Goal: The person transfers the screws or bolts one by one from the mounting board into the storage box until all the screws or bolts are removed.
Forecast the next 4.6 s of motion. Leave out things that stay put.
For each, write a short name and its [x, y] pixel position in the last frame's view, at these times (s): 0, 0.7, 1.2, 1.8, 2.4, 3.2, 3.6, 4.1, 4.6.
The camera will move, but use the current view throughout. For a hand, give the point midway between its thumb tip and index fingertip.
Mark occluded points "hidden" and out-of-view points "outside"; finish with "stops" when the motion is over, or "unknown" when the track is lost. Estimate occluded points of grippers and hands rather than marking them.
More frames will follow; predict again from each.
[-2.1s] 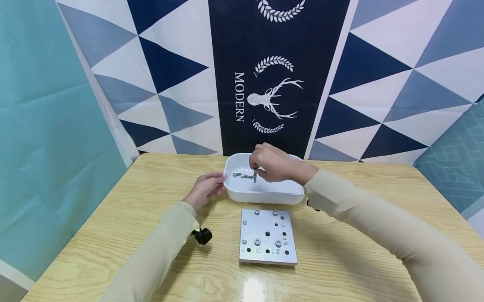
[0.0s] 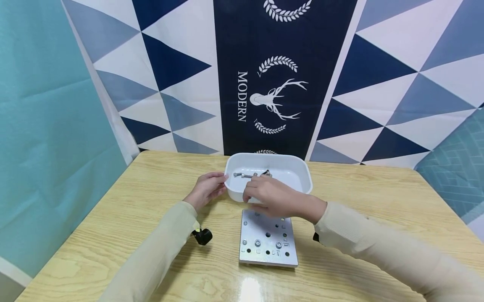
short silver screw: [244, 242] [244, 242] [244, 242] [244, 243] [245, 241] [247, 233] [253, 221] [262, 200] [269, 182]
right hand: [255, 206] [251, 232] [253, 244] [250, 243] [251, 240] [254, 231] [259, 220] [267, 200] [276, 182]

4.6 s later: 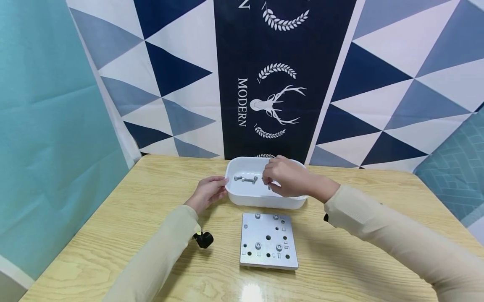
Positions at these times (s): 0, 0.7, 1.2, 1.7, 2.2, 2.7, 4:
short silver screw: [269, 186] [267, 169] [263, 181] stops
right hand: [276, 186] [273, 166] [272, 164] [266, 183] [257, 215] [253, 228] [250, 222]

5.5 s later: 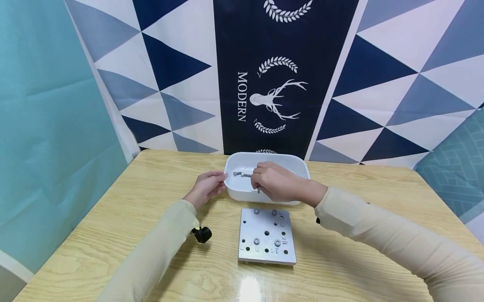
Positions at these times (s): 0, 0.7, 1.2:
small silver screw: [259, 190] [264, 176] [267, 167]
right hand: [264, 188] [271, 173] [274, 163]

